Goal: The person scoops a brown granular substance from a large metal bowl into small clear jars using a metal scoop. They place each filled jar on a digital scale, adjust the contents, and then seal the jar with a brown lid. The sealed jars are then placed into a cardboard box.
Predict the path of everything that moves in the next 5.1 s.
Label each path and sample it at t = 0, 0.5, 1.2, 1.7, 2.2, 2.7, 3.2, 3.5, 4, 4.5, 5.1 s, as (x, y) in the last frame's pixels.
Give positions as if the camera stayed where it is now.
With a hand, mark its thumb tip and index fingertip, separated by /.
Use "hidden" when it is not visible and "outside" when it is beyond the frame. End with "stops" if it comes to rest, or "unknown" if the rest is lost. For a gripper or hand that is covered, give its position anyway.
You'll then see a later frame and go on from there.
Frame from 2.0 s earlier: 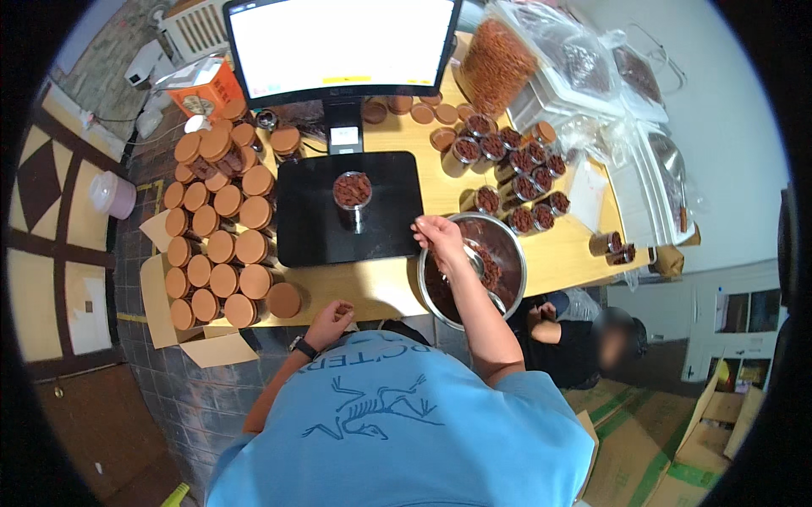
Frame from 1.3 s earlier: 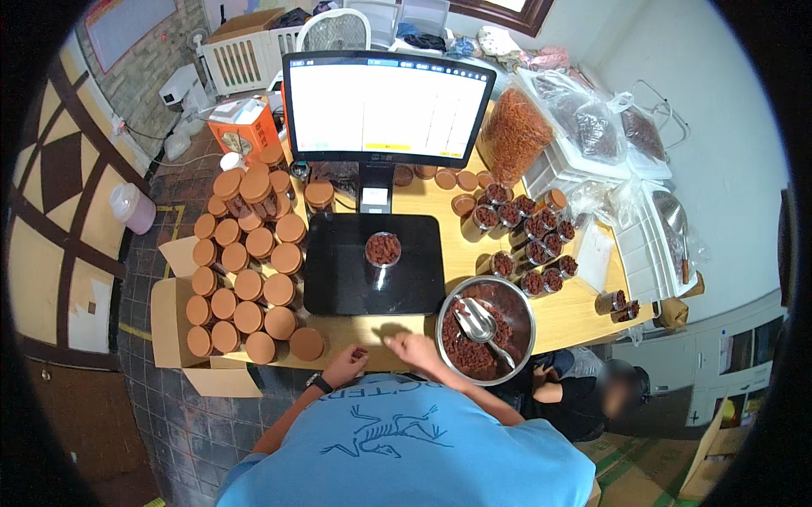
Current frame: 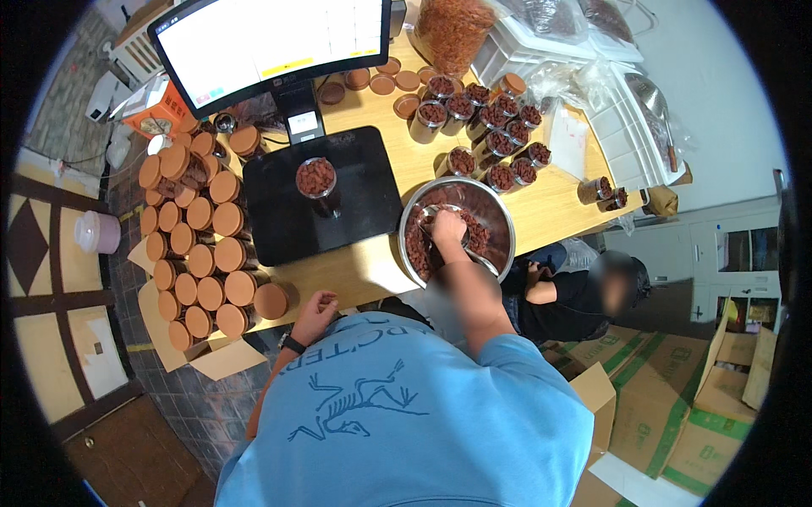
clear jar of brown pieces: (318, 185) (318, 185) (318, 185) (318, 185) (318, 185) (318, 185) (318, 185) (318, 185) (325, 184) (334, 262) (318, 190)
left hand: (335, 301)/(334, 295) (337, 301)/(335, 294) (338, 302)/(336, 294) (334, 302)/(331, 295) (333, 302)/(330, 295) (339, 298)/(337, 295) (340, 301)/(338, 296) (330, 255)/(304, 222) (333, 196)/(326, 159) (348, 279)/(331, 236) (329, 204)/(310, 156)
right hand: (437, 218)/(439, 215) (417, 242)/(418, 230) (420, 257)/(420, 250) (423, 241)/(429, 239) (339, 186)/(344, 178) (366, 293)/(359, 286) (361, 300)/(359, 292) (368, 287)/(366, 279) (416, 272)/(411, 262) (411, 272)/(412, 256) (409, 280)/(409, 263)

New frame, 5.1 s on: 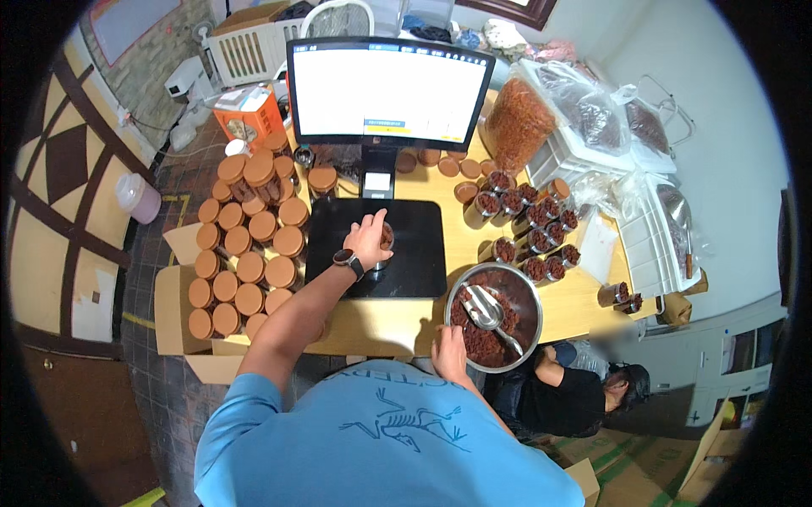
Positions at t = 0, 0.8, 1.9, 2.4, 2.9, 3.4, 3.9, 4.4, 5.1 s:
left hand: (388, 258)/(383, 212) (379, 352)/(374, 342) (371, 355)/(367, 339) (372, 356)/(369, 344) (372, 354)/(368, 342) (369, 351)/(363, 338) (370, 351)/(364, 340) (376, 356)/(372, 342) (384, 313)/(384, 290)
right hand: (437, 344)/(441, 328) (406, 347)/(405, 341) (471, 338)/(473, 336) (462, 338)/(462, 333) (460, 331)/(463, 329) (390, 226)/(394, 224) (410, 247)/(410, 241) (393, 340)/(400, 339) (381, 308)/(368, 307)

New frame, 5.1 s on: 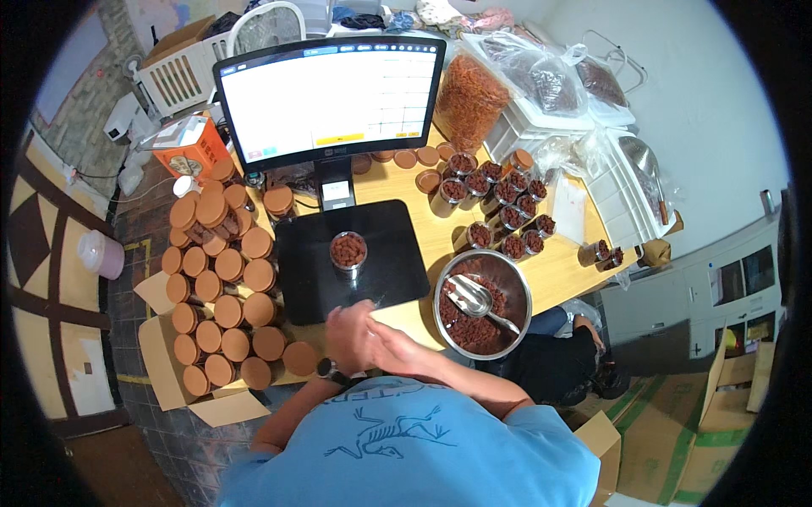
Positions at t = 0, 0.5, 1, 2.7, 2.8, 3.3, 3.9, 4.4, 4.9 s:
clear jar of brown pieces: (349, 257) (349, 257) (346, 258) (368, 352) (372, 352) (378, 352) (421, 431) (270, 385) (184, 264)
brown jar lid: (428, 180) (418, 186) (413, 208) (370, 348) (374, 349) (384, 348) (447, 424) (274, 367) (181, 252)
left hand: (372, 332)/(366, 310) (357, 304)/(315, 279) (367, 273)/(328, 250) (388, 349)/(364, 328) (389, 350)/(366, 328) (394, 359)/(366, 328) (384, 386)/(418, 383) (243, 377)/(260, 357) (197, 327)/(196, 320)
right hand: (368, 329)/(355, 330) (424, 178)/(422, 166) (423, 220)/(413, 185) (374, 360)/(356, 340) (376, 361)/(358, 341) (385, 361)/(372, 333) (464, 436)/(444, 443) (269, 383)/(246, 360) (184, 277)/(173, 245)

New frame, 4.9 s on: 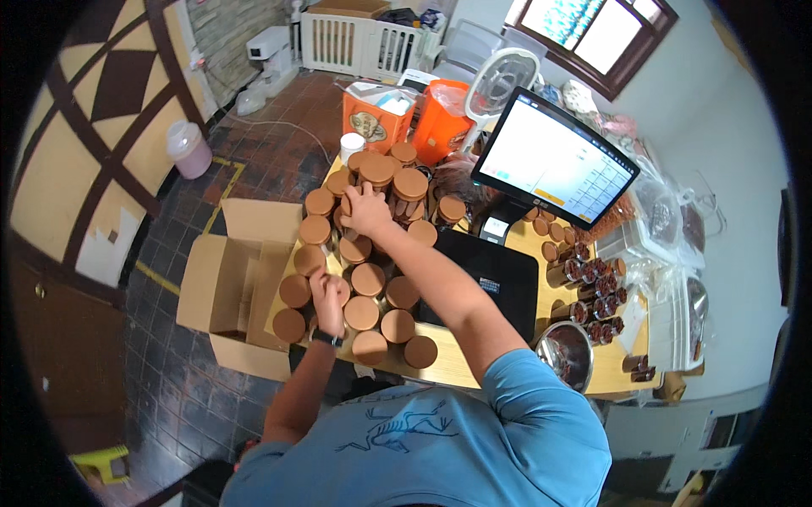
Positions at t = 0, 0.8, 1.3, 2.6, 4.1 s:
clear jar of brown pieces: (636, 363) (636, 363) (636, 363) (637, 307) (494, 278)
left hand: (331, 275)/(327, 268) (465, 330)/(471, 321) (504, 347)/(503, 335) (499, 353)/(498, 345) (474, 360)/(473, 354)
right hand: (345, 223)/(349, 190) (542, 334)/(556, 321) (558, 285)/(586, 274) (637, 311)/(662, 287) (477, 367)/(475, 358)

